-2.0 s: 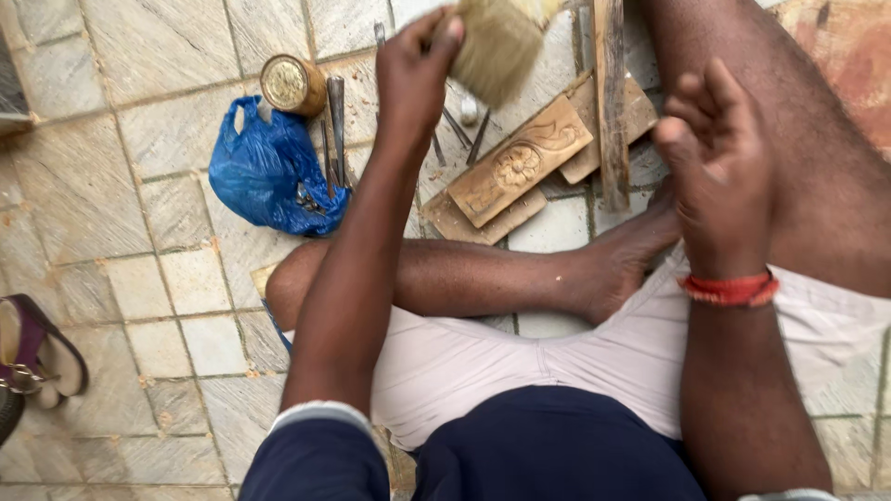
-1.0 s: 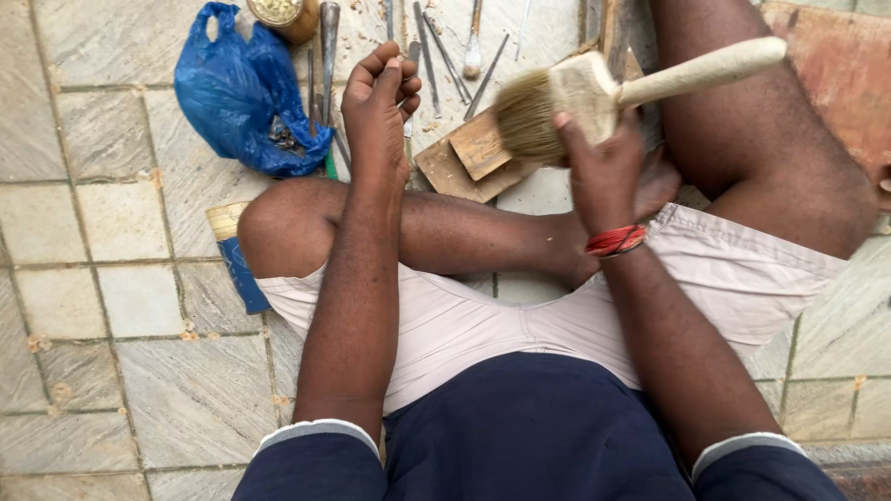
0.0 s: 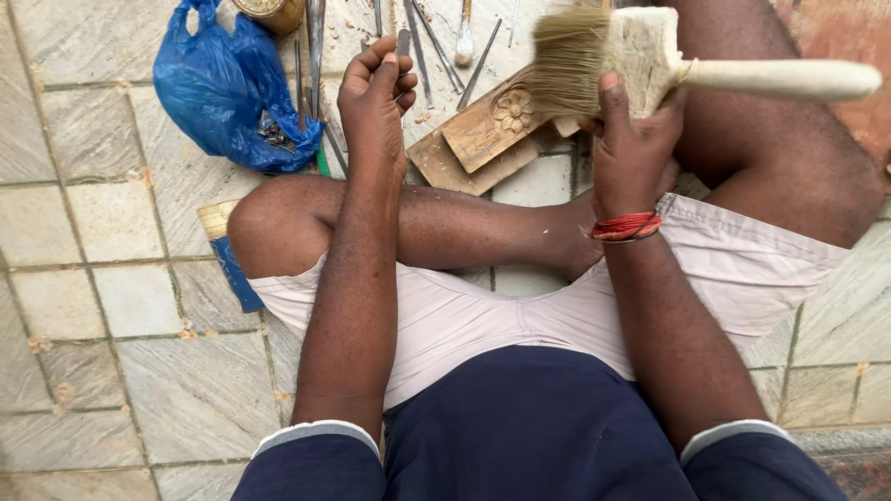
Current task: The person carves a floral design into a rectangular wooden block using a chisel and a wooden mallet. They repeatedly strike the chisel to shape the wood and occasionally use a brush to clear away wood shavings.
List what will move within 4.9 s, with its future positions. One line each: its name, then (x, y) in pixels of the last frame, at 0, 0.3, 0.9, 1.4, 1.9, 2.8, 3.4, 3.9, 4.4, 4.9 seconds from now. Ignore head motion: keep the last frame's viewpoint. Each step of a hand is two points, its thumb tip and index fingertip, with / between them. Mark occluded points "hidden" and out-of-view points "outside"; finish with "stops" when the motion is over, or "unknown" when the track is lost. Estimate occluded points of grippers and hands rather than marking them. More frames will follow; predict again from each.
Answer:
wide paintbrush with pale handle: (640, 61) (600, 73) outside outside stops
flat wooden mallet stick: (610, 27) (610, 27) (610, 27) (610, 27) (607, 4) (653, 79) (666, 86) (674, 91) (560, 61) (677, 89)
thin dark metal chisel: (439, 47) (439, 47) (439, 47) (439, 47) (439, 47) (487, 63) (518, 67) (530, 81) (529, 97) (481, 72)
left hand: (388, 63)/(387, 44) (394, 63)/(393, 46) (393, 60)/(383, 41) (399, 61)/(401, 47) (441, 61)/(415, 72) (501, 96)/(478, 59) (517, 97)/(519, 79) (520, 107)/(527, 85) (519, 107)/(516, 88) (489, 85)/(482, 82)
right hand: (594, 86)/(624, 68) (581, 89)/(593, 76) outside outside (567, 150)/(621, 72) (631, 124)/(631, 93) (641, 129)/(663, 71) (616, 128)/(658, 61) (576, 150)/(596, 87) (642, 130)/(689, 73)

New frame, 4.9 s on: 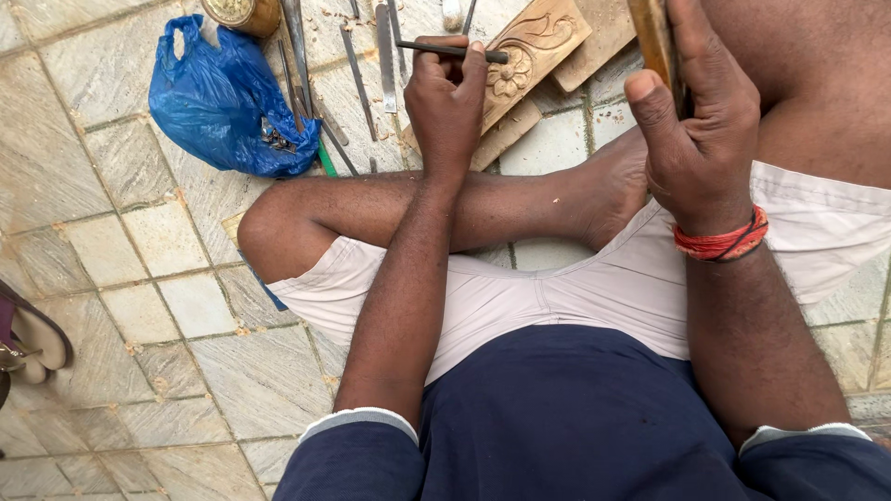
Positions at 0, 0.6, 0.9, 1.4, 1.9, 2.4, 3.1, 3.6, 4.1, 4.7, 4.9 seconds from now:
flat wooden mallet stick: (653, 35) (562, 38) (440, 25) (622, 18) outside outside outside stops
thin dark metal chisel: (452, 50) (482, 71) (471, 70) (452, 68) (396, 40) (383, 25) (349, 40) stops
flower-carved wooden block on backing board: (518, 67) (518, 67) (518, 67) (518, 67) (518, 67) (518, 67) (471, 51) (523, 192) (534, 16) (403, 78) (541, 69)
left hand: (475, 57)/(469, 55) (501, 80)/(484, 75) (504, 92)/(483, 80) (468, 58)/(468, 65) (412, 30)/(396, 40) (408, 44)/(377, 40) (453, 124)/(415, 39) (416, 283)/(365, 216) (477, 115)/(485, 41) (404, 133)/(413, 107) (497, 121)/(503, 84)
right hand: (629, 87)/(678, 6) (584, 139)/(629, 30) (546, 128)/(564, 32) (600, 79)/outside (781, 36)/(825, 11) (835, 234)/(833, 233) outside (770, 72)/(713, 22) (729, 62)/(693, 33) outside outside

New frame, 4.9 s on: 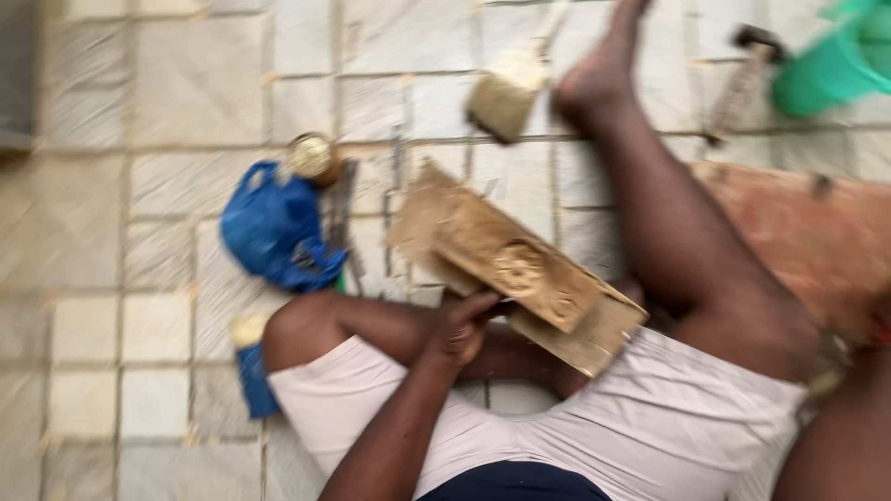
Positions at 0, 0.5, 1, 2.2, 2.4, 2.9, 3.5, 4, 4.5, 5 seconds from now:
flower-carved wooden block on backing board: (518, 267) (484, 268) (472, 268) (492, 272) (494, 282) (491, 274) (495, 270) (495, 268) stops
folded brown sandpaper piece: (724, 237) (630, 256) (488, 285) (511, 280) (515, 299) (514, 287) (513, 281) (517, 282) (491, 295) (527, 287)
right hand: (686, 198)/(695, 195) (639, 251)/(644, 224) (505, 278)/(510, 266) (522, 274)/(528, 266) (522, 280)/(526, 269) (530, 281)/(531, 273) (518, 283)/(523, 270) (520, 274)/(528, 273) (503, 288)/(514, 295) (519, 278)/(529, 280)

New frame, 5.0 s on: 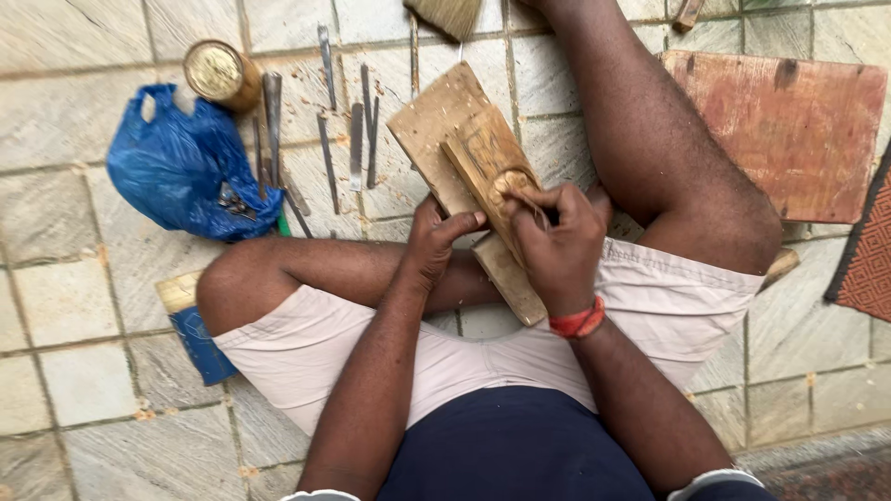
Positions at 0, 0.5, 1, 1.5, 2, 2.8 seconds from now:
flower-carved wooden block on backing board: (498, 188) (483, 187) (404, 187) (419, 190) stops
folded brown sandpaper piece: (530, 209) (509, 217) (466, 200) (450, 201) (436, 202) (447, 191)
left hand: (481, 219)/(468, 195) (464, 224)/(462, 199) (401, 230)/(394, 205) (408, 229)/(396, 206) (411, 228)/(402, 204) (415, 226)/(407, 206)
right hand: (514, 205)/(525, 207) (499, 209)/(518, 211) (462, 197)/(469, 191) (441, 201)/(450, 194) (435, 199)/(444, 191) (442, 194)/(450, 183)

